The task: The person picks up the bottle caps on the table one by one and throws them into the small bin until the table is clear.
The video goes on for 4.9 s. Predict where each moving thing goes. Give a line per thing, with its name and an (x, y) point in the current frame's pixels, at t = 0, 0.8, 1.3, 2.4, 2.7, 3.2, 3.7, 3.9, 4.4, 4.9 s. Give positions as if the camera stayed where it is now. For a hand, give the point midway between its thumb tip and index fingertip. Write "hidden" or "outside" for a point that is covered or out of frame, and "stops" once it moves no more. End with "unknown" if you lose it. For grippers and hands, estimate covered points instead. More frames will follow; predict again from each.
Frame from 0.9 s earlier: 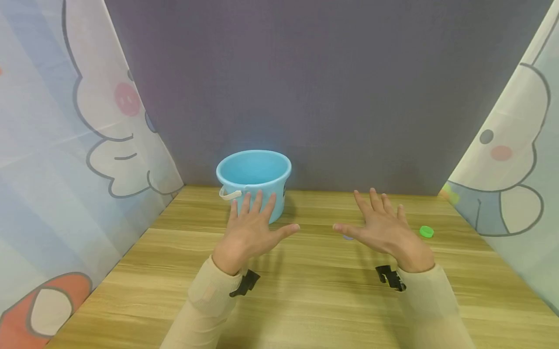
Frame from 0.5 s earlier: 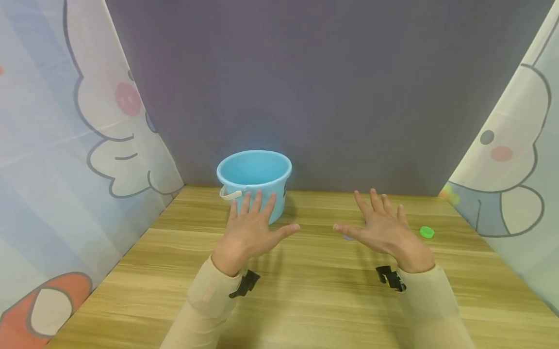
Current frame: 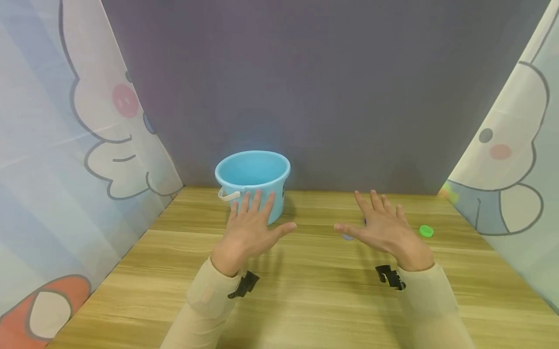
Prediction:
left hand: (282, 210) (279, 204) (271, 198) (255, 186) stops
right hand: (349, 209) (353, 208) (355, 206) (356, 212) (356, 214) (354, 220) (352, 223) (352, 226) (351, 233) (351, 239)

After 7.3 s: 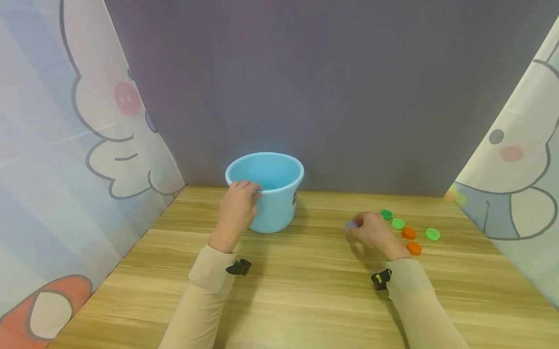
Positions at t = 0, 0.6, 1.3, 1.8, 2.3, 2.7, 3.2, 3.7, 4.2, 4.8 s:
light blue plastic bucket: (266, 191) (269, 192) (275, 194) (279, 195) (281, 196) (284, 196) (287, 198) (289, 199) stops
pale lavender bottle cap: (351, 226) (351, 221) (350, 215) (350, 212) (349, 209) (348, 208) (349, 206) (350, 204) stops
left hand: (258, 194) (260, 196) (267, 198) (270, 199) (273, 200) (276, 201) (279, 202) (281, 204) (283, 205) (286, 206)
right hand: (354, 231) (352, 223) (353, 216) (353, 213) (352, 211) (352, 210) (352, 209) (352, 207) (352, 204) (352, 202)

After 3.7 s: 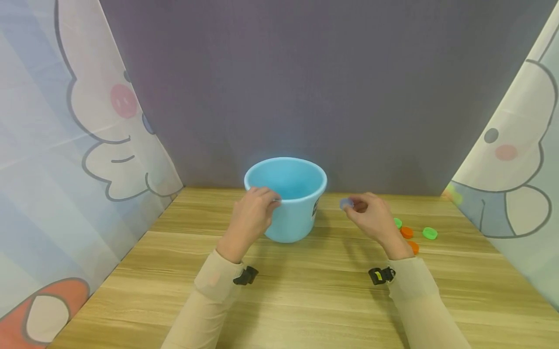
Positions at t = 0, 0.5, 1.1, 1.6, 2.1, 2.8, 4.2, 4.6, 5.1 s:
light blue plastic bucket: (286, 199) (288, 200) (290, 200) (291, 201) (291, 202) (293, 203) (301, 208) (303, 209) (306, 211)
pale lavender bottle cap: (347, 204) (347, 202) (347, 200) (347, 199) (347, 197) (346, 195) (347, 192) stops
left hand: (278, 204) (280, 205) (284, 206) (285, 207) (286, 209) (286, 212) (293, 217) (295, 219) (295, 222)
right hand: (350, 206) (349, 204) (350, 202) (351, 200) (350, 199) (349, 196) stops

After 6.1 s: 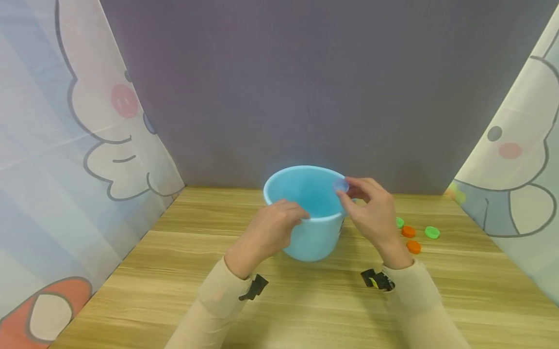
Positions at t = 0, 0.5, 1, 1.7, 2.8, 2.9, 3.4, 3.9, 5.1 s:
right hand: (343, 189) (339, 190) (337, 191) (336, 192) (339, 191) (341, 190) (354, 184) (369, 189) (391, 212)

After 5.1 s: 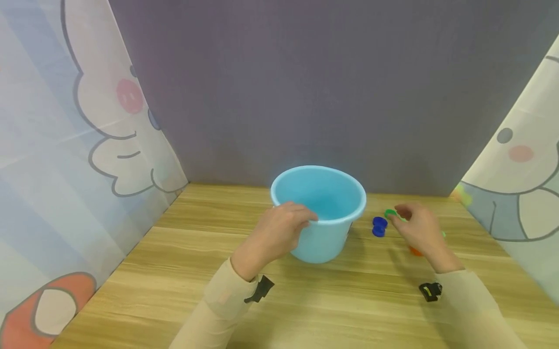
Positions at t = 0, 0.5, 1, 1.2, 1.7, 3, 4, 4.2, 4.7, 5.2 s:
dark blue bottle cap: (378, 232) (378, 232) (378, 232) (376, 233) (376, 232) (376, 228) (374, 222) (373, 220) (368, 216) (369, 211)
right hand: (397, 213) (389, 223) (383, 232) (383, 233) (385, 233) (385, 237) (378, 228) (377, 226) (371, 220) (370, 214)

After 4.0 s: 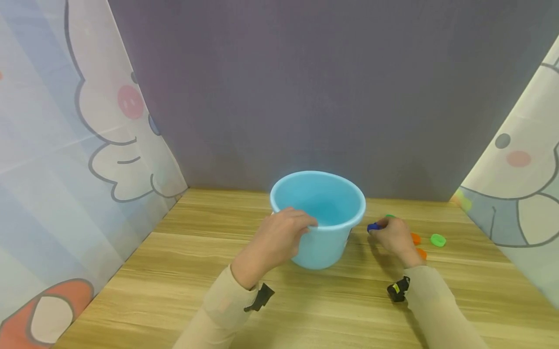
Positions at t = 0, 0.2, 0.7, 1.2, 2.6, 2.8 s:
dark blue bottle cap: (373, 227) (372, 225) (367, 220) (367, 216) (370, 206) (371, 205)
right hand: (378, 233) (377, 231) (371, 224) (369, 219) (373, 208) (374, 207)

